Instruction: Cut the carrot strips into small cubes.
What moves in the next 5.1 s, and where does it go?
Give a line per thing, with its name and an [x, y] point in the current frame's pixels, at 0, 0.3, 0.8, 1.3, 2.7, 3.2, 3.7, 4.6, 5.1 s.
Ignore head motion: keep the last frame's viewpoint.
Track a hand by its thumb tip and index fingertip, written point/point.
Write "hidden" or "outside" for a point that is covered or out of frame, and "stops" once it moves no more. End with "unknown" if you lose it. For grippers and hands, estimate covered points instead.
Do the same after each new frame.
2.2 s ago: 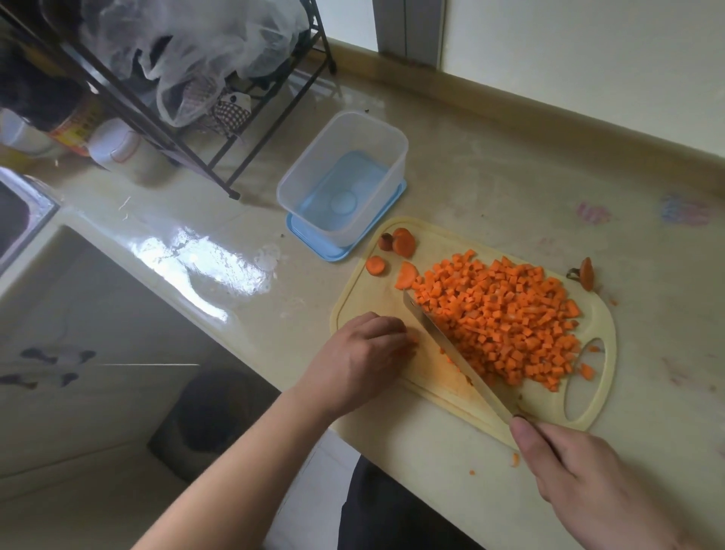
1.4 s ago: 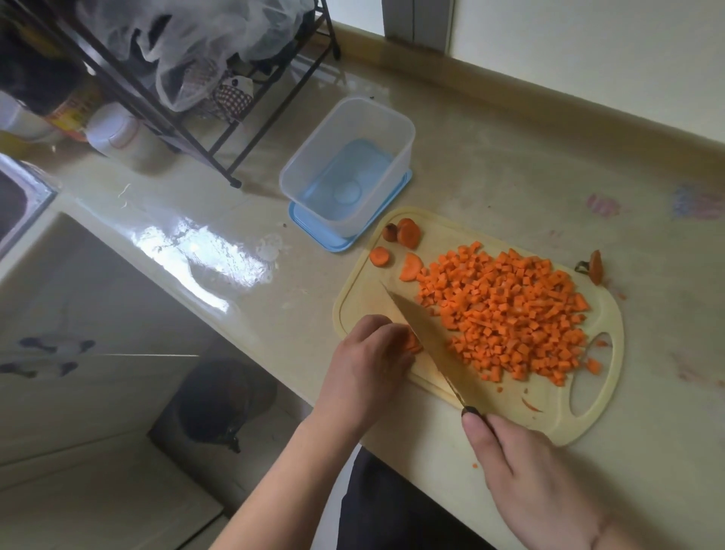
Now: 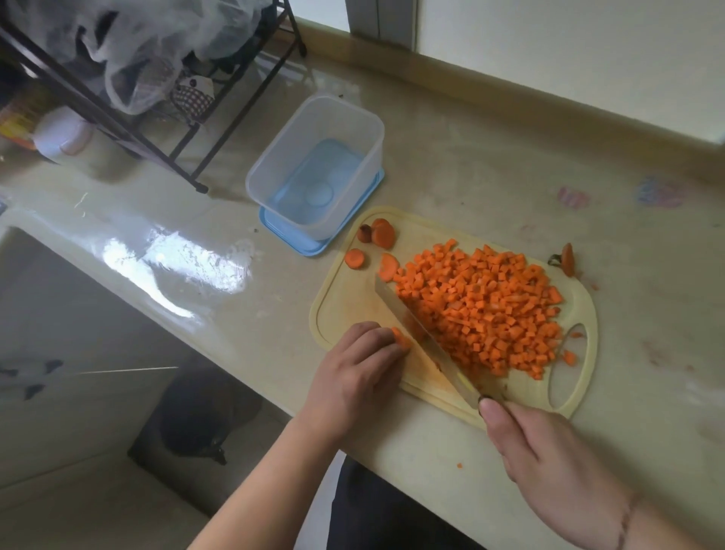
kitchen knife with black handle: [438, 355] [434, 367] [434, 364] [436, 346] [481, 341] [471, 344] [457, 348] [411, 373] [403, 363]
half-round carrot slice: [389, 268] [389, 268] [389, 268] [389, 268] [389, 268] hidden hidden hidden [381, 337]
left hand: [396, 354]/[397, 342] [397, 354]/[399, 341] [397, 350]/[398, 343] [398, 350]/[399, 343] [398, 290]/[402, 284] [387, 287]/[396, 265] [390, 326]/[378, 297] [385, 354]/[388, 342] [380, 354]/[383, 342]
right hand: [491, 398]/[508, 450] [487, 418]/[493, 461] [486, 410]/[504, 460] [482, 396]/[496, 442] [519, 409]/[526, 466] [515, 410]/[532, 463] [498, 408]/[515, 462] [459, 424]/[480, 472] [448, 414]/[469, 459]

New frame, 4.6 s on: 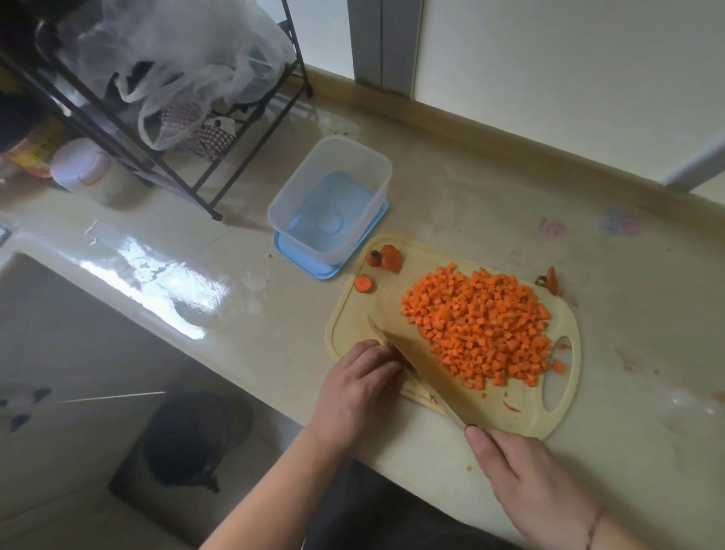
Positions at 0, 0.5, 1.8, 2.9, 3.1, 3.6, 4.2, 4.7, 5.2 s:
kitchen knife with black handle: [428, 384] [420, 376] [438, 380] [422, 360] [433, 367] [414, 363] [416, 381] [436, 358] [491, 334]
left hand: [397, 368]/[399, 358] [394, 369]/[395, 358] [384, 358]/[395, 353] [409, 365]/[410, 360] [402, 367]/[407, 360] [399, 367]/[400, 363] [372, 368]/[378, 355] [403, 372]/[404, 364] [402, 304]/[412, 300]
right hand: [476, 427]/[493, 470] [466, 418]/[482, 459] [479, 420]/[493, 471] [465, 396]/[458, 438] [471, 410]/[478, 454] [454, 402]/[452, 441] [455, 423]/[439, 437] [471, 397]/[482, 442] [533, 395]/[535, 433]

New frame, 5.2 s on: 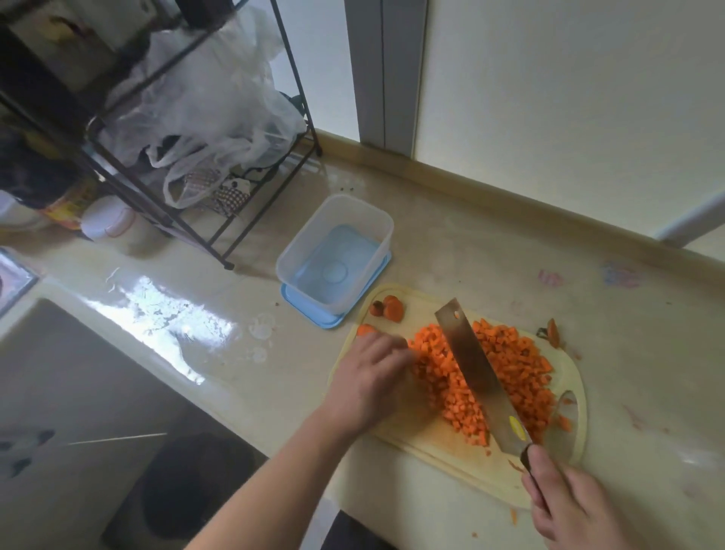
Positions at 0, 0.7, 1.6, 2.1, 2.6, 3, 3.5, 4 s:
kitchen knife with black handle: [491, 391] [485, 394] [421, 425] [415, 412] [407, 415] [412, 427] [434, 420] [455, 417]
thick carrot slice: [394, 311] hidden [390, 385] [389, 387] [387, 387] [385, 385] [387, 387] [390, 380]
left hand: [404, 356]/[413, 351] [396, 308]/[401, 307] [394, 401]/[396, 392] [389, 401]/[392, 396] [388, 403]/[392, 396] [377, 403]/[386, 398] [382, 405]/[385, 401] [397, 385]/[389, 365]
right hand: [533, 460]/[540, 499] [524, 459]/[533, 501] [470, 481]/[470, 506] [456, 450]/[473, 499] [448, 453]/[462, 501] [456, 474]/[470, 521] [480, 477]/[487, 501] [502, 474]/[522, 521]

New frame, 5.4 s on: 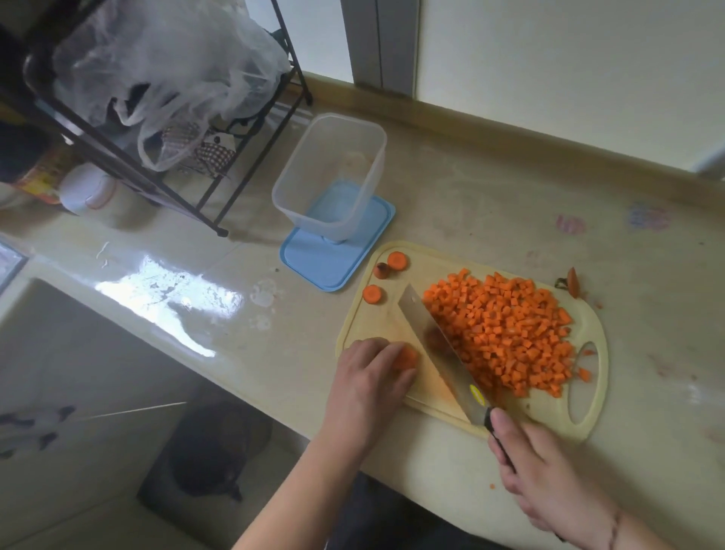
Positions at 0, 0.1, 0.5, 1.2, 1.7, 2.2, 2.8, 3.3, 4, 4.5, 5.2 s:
kitchen knife with black handle: [455, 372] [448, 369] [444, 376] [434, 368] [441, 390] [439, 387] [447, 379] [455, 378] [453, 377] [427, 388] [428, 391]
round carrot slice: [398, 261] [398, 261] [398, 261] [398, 261] [398, 261] [398, 261] [398, 261] [398, 261] [397, 366] hidden hidden
left hand: [412, 367]/[403, 347] [418, 365]/[407, 346] [420, 373]/[403, 344] [411, 372]/[413, 362] [406, 372]/[411, 362] [396, 377]/[403, 366] [384, 373]/[400, 369] [373, 296]/[381, 281] [404, 361]/[398, 351] [400, 372]/[405, 361] [398, 369]/[397, 366]
right hand: [494, 407]/[503, 458] [485, 417]/[500, 464] [488, 419]/[502, 469] [483, 408]/[494, 453] [494, 430]/[497, 468] [495, 438]/[508, 475] [492, 426]/[507, 472] [496, 417]/[514, 465] [496, 437]/[485, 426] [465, 438]/[447, 418] [478, 434]/[482, 466]

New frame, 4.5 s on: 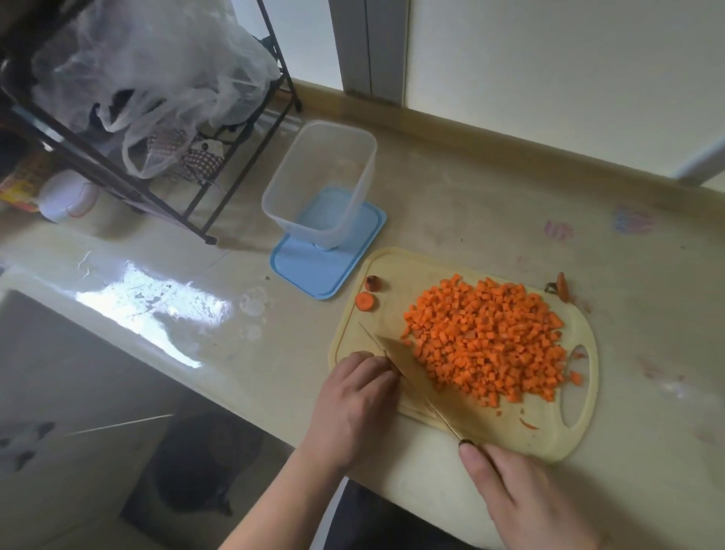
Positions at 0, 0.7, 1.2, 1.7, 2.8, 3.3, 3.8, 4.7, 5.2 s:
kitchen knife with black handle: [423, 396] [423, 400] [417, 398] [411, 399] [523, 381] [549, 402] [547, 409] [526, 386] [521, 390]
round carrot slice: hidden hidden [390, 370] [394, 369] [390, 371] [388, 372] [386, 374] [401, 365] [403, 361]
left hand: [393, 379]/[399, 369] [392, 378]/[391, 374] [380, 376]/[384, 374] [374, 381]/[382, 374] [391, 371]/[381, 358] [408, 356]/[395, 360] [382, 369]/[378, 353] [400, 372]/[400, 365] [395, 353]/[405, 355]
right hand: [462, 447]/[443, 426] [475, 443]/[478, 474] [471, 444]/[488, 482] [461, 436]/[471, 479] [581, 459]/[577, 459] [633, 519]/[613, 501] [628, 520]/[622, 508] [601, 469]/[597, 470] [603, 481]/[601, 485]

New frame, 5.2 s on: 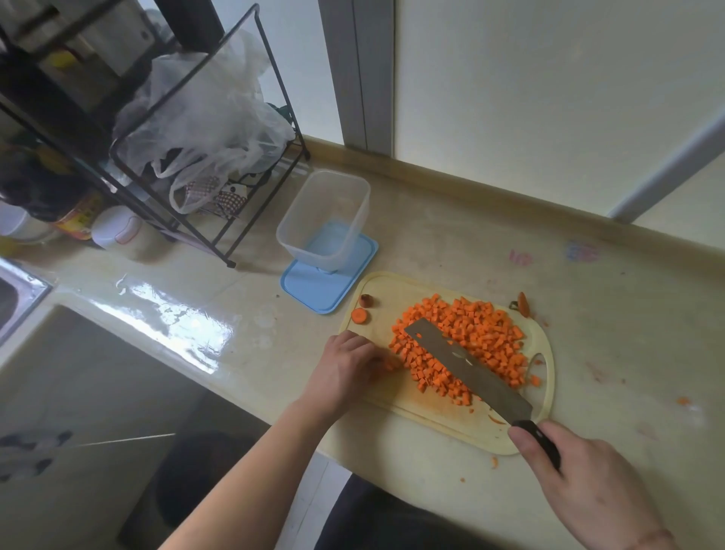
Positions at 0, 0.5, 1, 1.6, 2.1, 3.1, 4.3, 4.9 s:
kitchen knife with black handle: [478, 379] [478, 379] [475, 382] [484, 381] [482, 383] [429, 397] [421, 385] [423, 384]
round carrot slice: [390, 364] [385, 366] [383, 376] hidden hidden [372, 376] [388, 367] [385, 368]
left hand: [383, 357]/[392, 360] [378, 379]/[387, 358] [387, 373]/[382, 356] [391, 351]/[389, 336] [373, 356]/[389, 347] [371, 388]/[372, 366] [376, 373]/[387, 357] [372, 365]/[374, 356]
right hand: [529, 438]/[542, 456] [530, 437]/[533, 446] [525, 436]/[533, 450] [531, 439]/[536, 450] [530, 436]/[538, 453] [462, 431]/[492, 474] [455, 421]/[479, 458] [455, 415]/[475, 459]

